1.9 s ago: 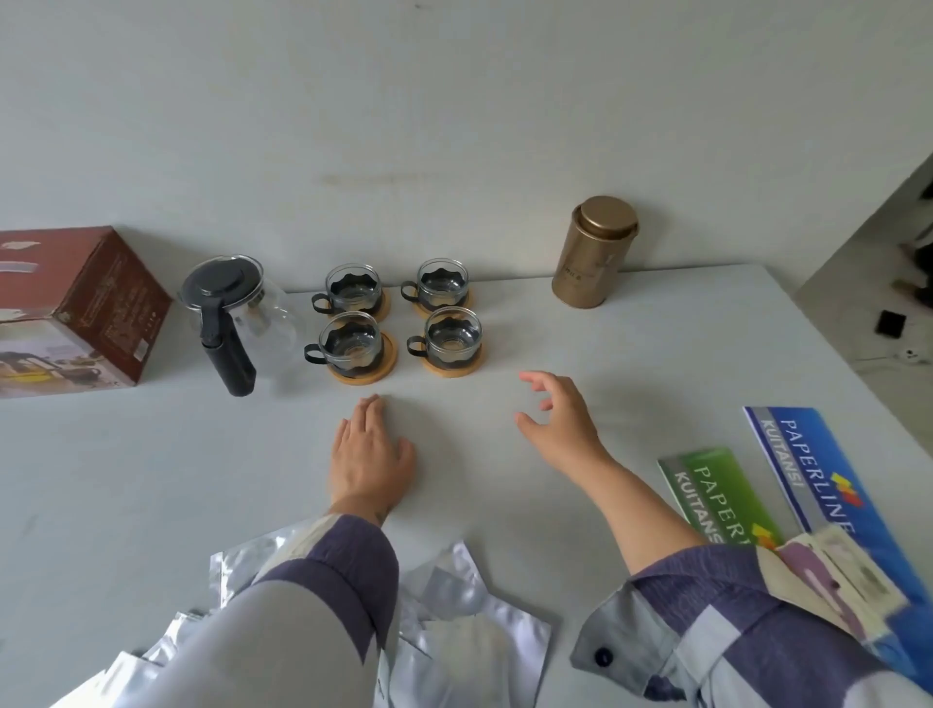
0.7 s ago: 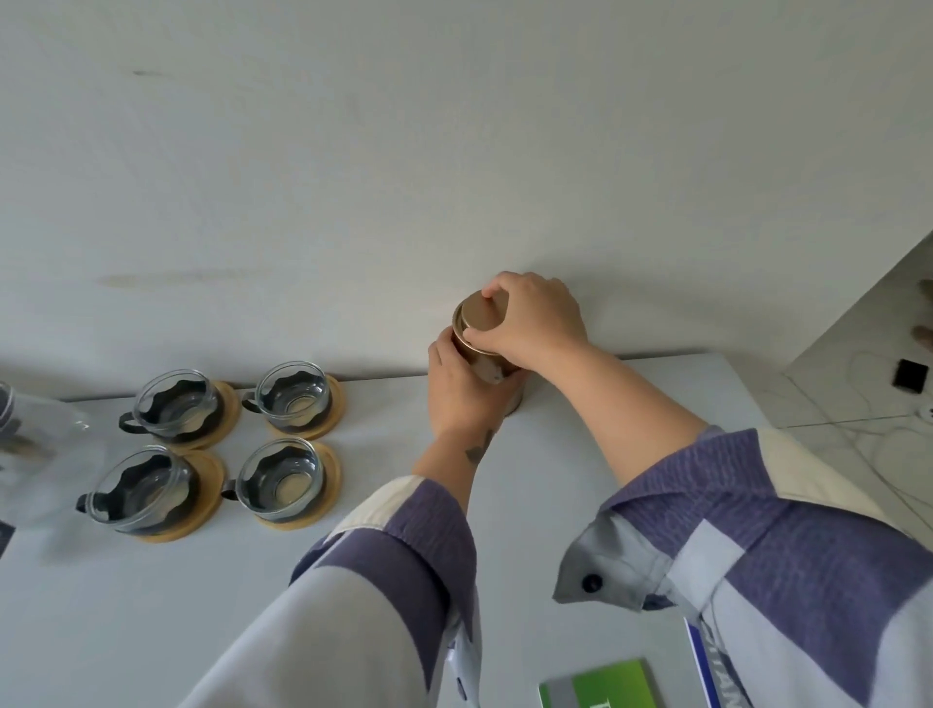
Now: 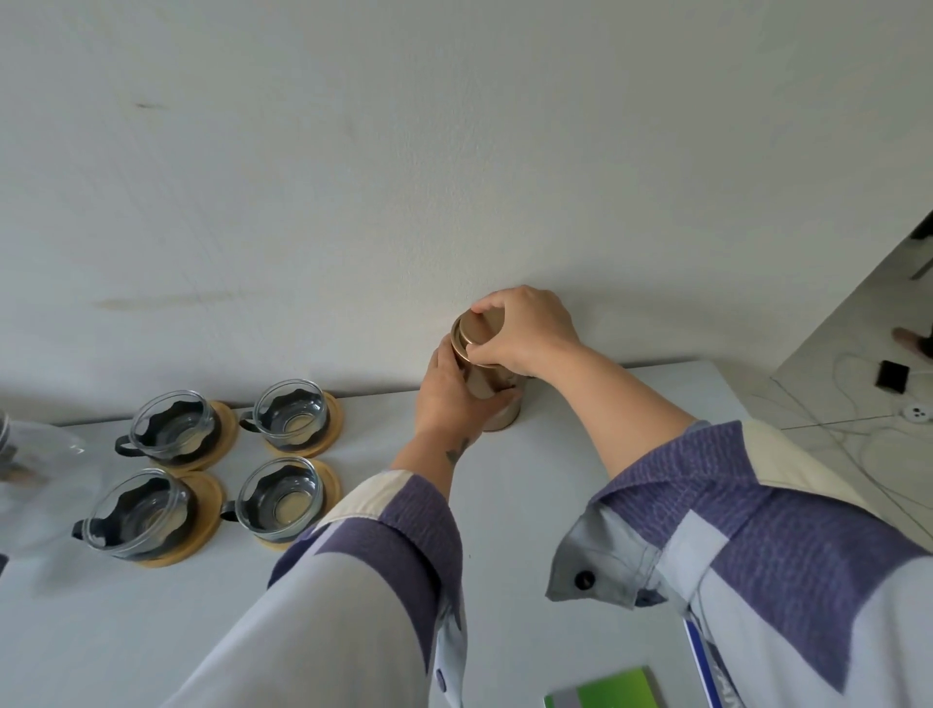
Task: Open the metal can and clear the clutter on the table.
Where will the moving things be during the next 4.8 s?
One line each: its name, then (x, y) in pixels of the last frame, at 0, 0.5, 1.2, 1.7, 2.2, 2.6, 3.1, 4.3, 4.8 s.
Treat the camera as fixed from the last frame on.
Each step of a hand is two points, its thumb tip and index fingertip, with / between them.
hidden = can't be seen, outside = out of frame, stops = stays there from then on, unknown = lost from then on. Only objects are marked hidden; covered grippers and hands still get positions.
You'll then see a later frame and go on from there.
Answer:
round gold can lid: (480, 331) (472, 311) (537, 450) (495, 474) (494, 476) (508, 475) stops
bunch of shiny silver foil pouches: outside outside outside outside outside outside outside (359, 695) (223, 692)
left hand: (519, 388)/(470, 333) (517, 391)/(466, 336) (487, 401)/(459, 346) (491, 394)/(459, 343) (459, 427)/(421, 368) (305, 609)/(321, 548) outside outside outside
right hand: (467, 345)/(469, 309) (459, 327)/(462, 282) (519, 465)/(529, 435) (474, 493)/(498, 456) (472, 503)/(495, 451) (370, 640)/(405, 553) outside outside outside

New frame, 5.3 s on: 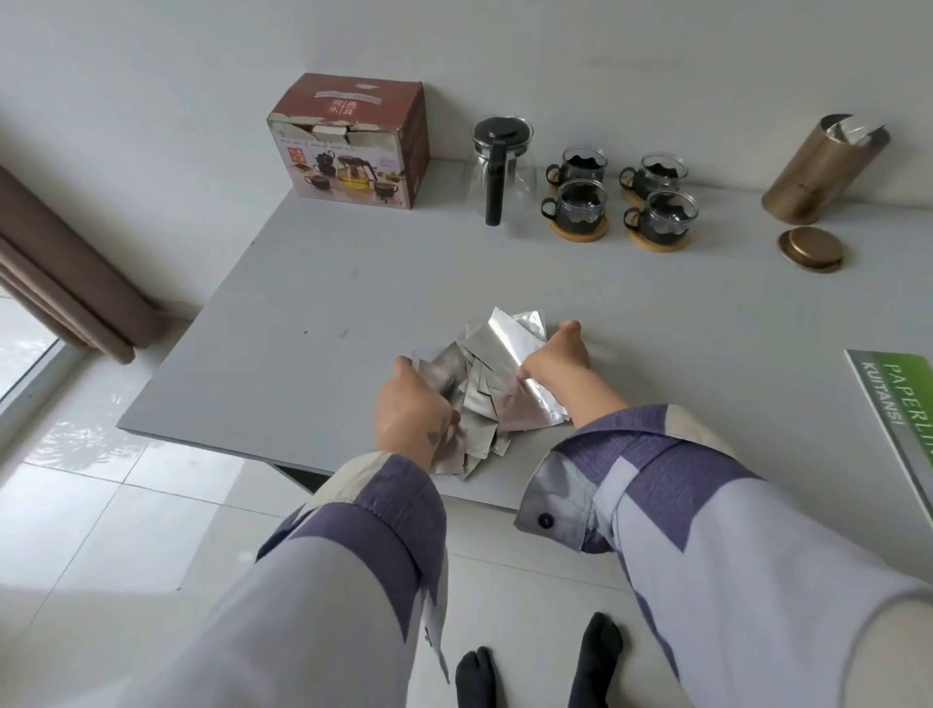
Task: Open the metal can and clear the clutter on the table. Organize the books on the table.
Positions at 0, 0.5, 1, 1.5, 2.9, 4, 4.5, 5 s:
bunch of dull silver foil pouches: (452, 409) (468, 393) (682, 352) outside hidden hidden hidden hidden
bunch of shiny silver foil pouches: (518, 368) (568, 373) (810, 377) outside hidden hidden hidden hidden
green Paperline receipt book: (901, 416) (901, 416) (901, 416) (901, 416) (901, 416) (901, 416) outside outside
small purple and white packet: outside outside outside outside outside outside (915, 401) (901, 399)
left hand: (446, 409)/(408, 370) (456, 396)/(424, 349) (664, 347)/(630, 283) outside outside (858, 447)/(834, 387) (854, 450)/(836, 376) (855, 449)/(838, 377)
right hand: (524, 373)/(556, 339) (578, 377)/(594, 364) (853, 385)/(886, 373) outside outside outside (899, 414)/outside (882, 417)/(932, 396)

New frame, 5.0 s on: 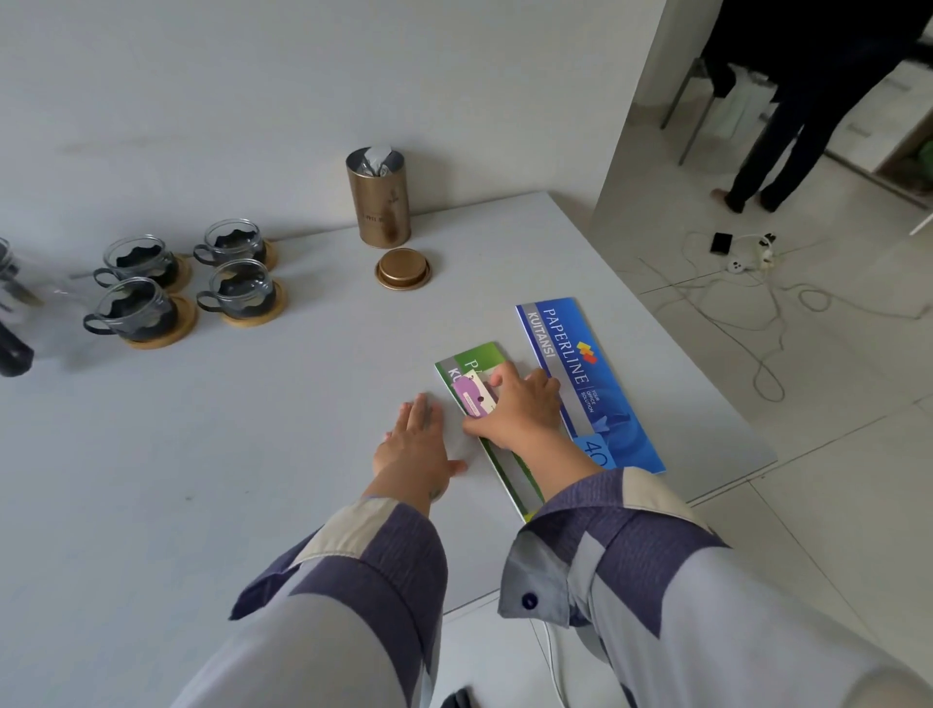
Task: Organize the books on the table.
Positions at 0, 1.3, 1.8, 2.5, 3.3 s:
green Paperline receipt book: (499, 426) (568, 371) (565, 350) (479, 253) (487, 251)
blue Paperline receipt book: (590, 388) (565, 394) (561, 373) (476, 267) (484, 266)
small purple and white packet: (480, 391) (550, 330) (543, 317) (460, 221) (470, 213)
left hand: (459, 456)/(431, 393) (510, 379)/(483, 332) (504, 359)/(477, 319) (465, 297)/(450, 276) (468, 296)/(450, 276)
right hand: (464, 419)/(496, 380) (536, 355)/(560, 322) (526, 346)/(552, 311) (448, 243)/(472, 217) (463, 271)/(499, 237)

